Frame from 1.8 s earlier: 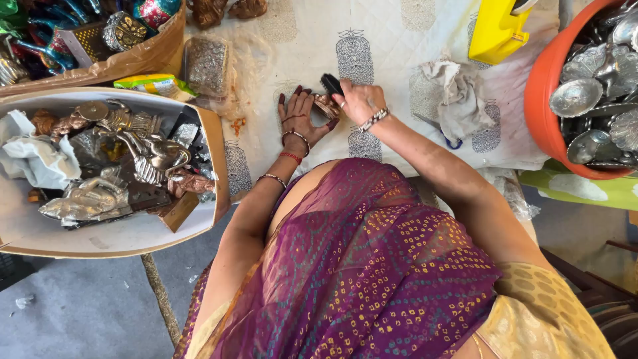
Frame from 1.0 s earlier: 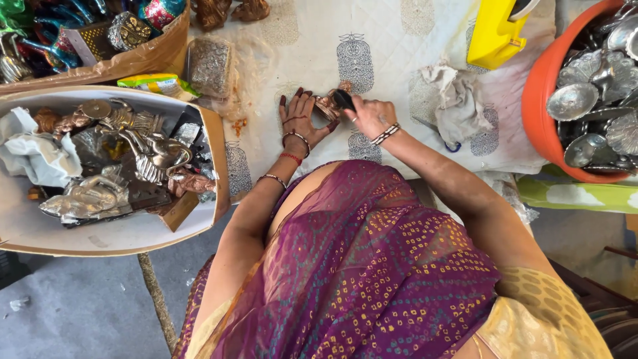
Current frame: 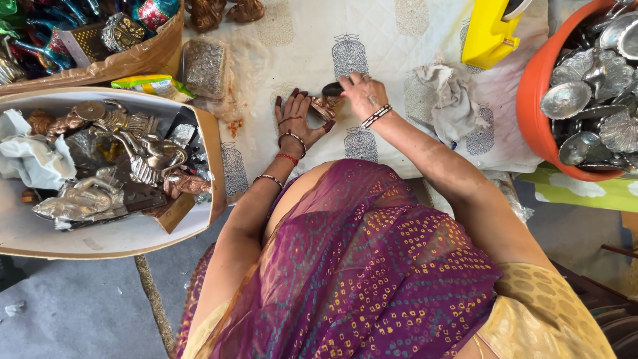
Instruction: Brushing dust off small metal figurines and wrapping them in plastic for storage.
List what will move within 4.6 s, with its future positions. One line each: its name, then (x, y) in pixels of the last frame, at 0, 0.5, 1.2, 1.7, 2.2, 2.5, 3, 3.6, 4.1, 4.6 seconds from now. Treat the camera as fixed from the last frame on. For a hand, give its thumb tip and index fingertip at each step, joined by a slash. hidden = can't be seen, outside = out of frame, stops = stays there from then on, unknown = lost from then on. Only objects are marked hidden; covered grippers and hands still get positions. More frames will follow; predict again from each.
black cleaning brush: (337, 89) (340, 79) (326, 94) (323, 98) (325, 95) (339, 104) (334, 100) (333, 92) (336, 81) (327, 92)
right hand: (345, 91)/(342, 79) (356, 87)/(340, 68) (333, 105)/(332, 90) (329, 103)/(330, 91) (328, 102)/(332, 88) (343, 113)/(347, 97) (339, 109)/(345, 96) (336, 101)/(338, 88) (340, 91)/(346, 77) (328, 101)/(331, 88)

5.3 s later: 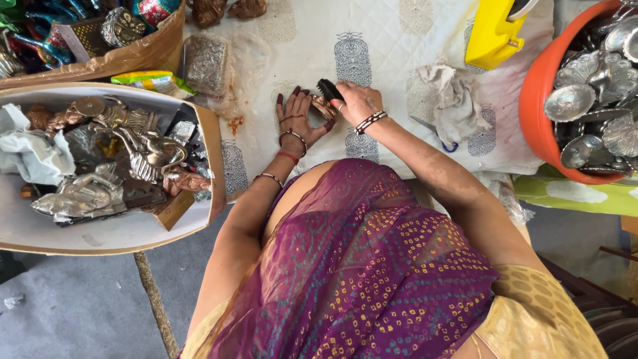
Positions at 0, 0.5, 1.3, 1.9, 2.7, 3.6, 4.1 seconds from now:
black cleaning brush: (332, 93) (336, 85) (333, 87) (373, 82) (385, 88) (353, 82) (340, 95)
small copper seated figurine: (325, 105) (328, 102) (325, 104) (328, 99) (334, 92) (333, 104) (330, 108)
left hand: (334, 125)/(309, 97) (333, 126)/(309, 96) (333, 126)/(309, 97) (332, 125)/(308, 97) (339, 115)/(345, 109) (340, 124)/(315, 101) (339, 125)/(317, 102)
right hand: (333, 101)/(337, 86) (340, 95)/(347, 83) (334, 97)/(340, 88) (371, 86)/(379, 83) (383, 89)/(392, 86) (354, 90)/(364, 82) (341, 105)/(348, 98)

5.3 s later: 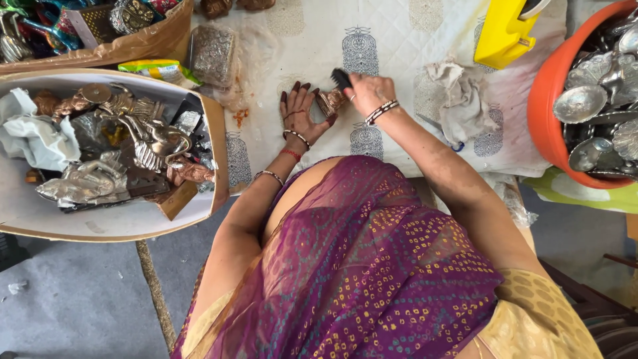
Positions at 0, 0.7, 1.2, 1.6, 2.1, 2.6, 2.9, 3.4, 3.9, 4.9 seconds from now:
black cleaning brush: (343, 83) (332, 95) (340, 91) (329, 96) (336, 105) (342, 74) (344, 88) (350, 81) (350, 78) (343, 92)
right hand: (347, 89)/(355, 81) (332, 103)/(338, 93) (341, 99)/(349, 89) (328, 104)/(337, 92) (335, 114)/(342, 100) (340, 80)/(352, 75) (343, 96)/(354, 86) (349, 89)/(360, 85) (349, 87)/(362, 81) (341, 101)/(353, 96)

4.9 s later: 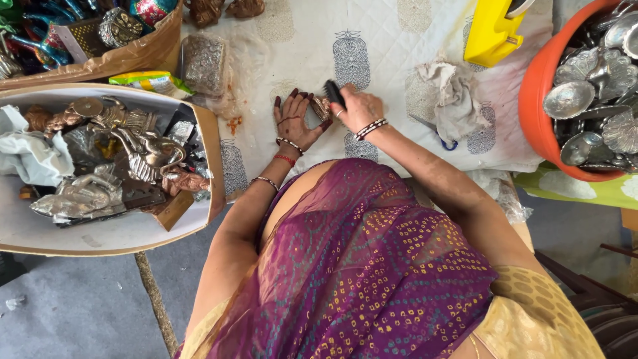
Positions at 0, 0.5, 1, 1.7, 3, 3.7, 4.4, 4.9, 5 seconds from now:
black cleaning brush: (335, 96) (327, 101) (333, 95) (330, 100) (332, 101) (366, 84) (366, 84) (327, 98) (329, 97)
small copper seated figurine: (324, 106) (321, 106) (322, 105) (320, 105) (321, 105) (331, 100) (322, 92) (318, 98) (318, 99)
left hand: (330, 123)/(310, 96) (330, 124)/(310, 96) (329, 123)/(309, 95) (329, 123)/(309, 96) (329, 123)/(309, 96) (326, 125)/(310, 92) (318, 100)/(296, 97) (325, 116)/(306, 82) (325, 116)/(302, 81)
right hand: (334, 105)/(345, 100) (326, 108)/(334, 95) (331, 104)/(341, 94) (327, 107)/(336, 93) (329, 108)/(339, 96) (363, 93)/(377, 84) (363, 92)/(377, 86) (328, 110)/(336, 92) (330, 106)/(341, 96)

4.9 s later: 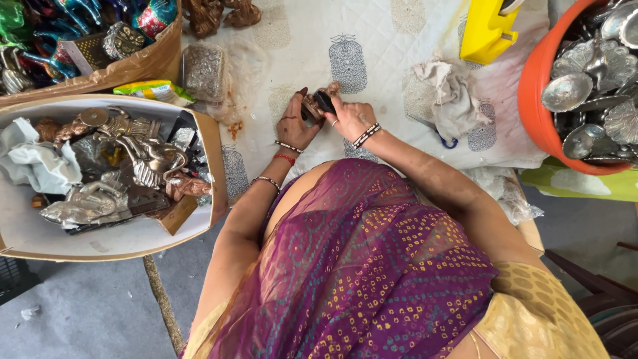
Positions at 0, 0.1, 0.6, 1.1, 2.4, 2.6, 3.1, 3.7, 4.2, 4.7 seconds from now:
black cleaning brush: (325, 103) (327, 101) (326, 88) (334, 108) (333, 87) (328, 100) (326, 85) (328, 98) (330, 86) (323, 88)
right hand: (327, 115)/(334, 96) (329, 111)/(339, 100) (326, 97)/(338, 88) (335, 116)/(345, 106) (333, 97)/(345, 86) (327, 106)/(336, 94) (327, 95)/(337, 80) (330, 106)/(340, 95) (331, 95)/(342, 87) (323, 96)/(336, 86)

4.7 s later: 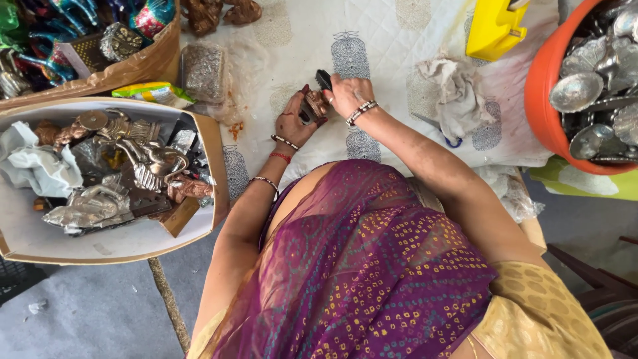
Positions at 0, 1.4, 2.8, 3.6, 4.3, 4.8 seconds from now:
black cleaning brush: (325, 83) (339, 82) (353, 93) (353, 93) (354, 93) (353, 86)
left hand: (326, 120)/(305, 85) (326, 120)/(303, 84) (248, 139)/(237, 127) (241, 131)/(238, 130) outside (375, 131)/(378, 119)
right hand: (325, 91)/(338, 82) (341, 90)/(353, 86) (350, 96)/(363, 87) (351, 97)/(364, 89) (352, 96)/(364, 90) (348, 102)/(358, 93)

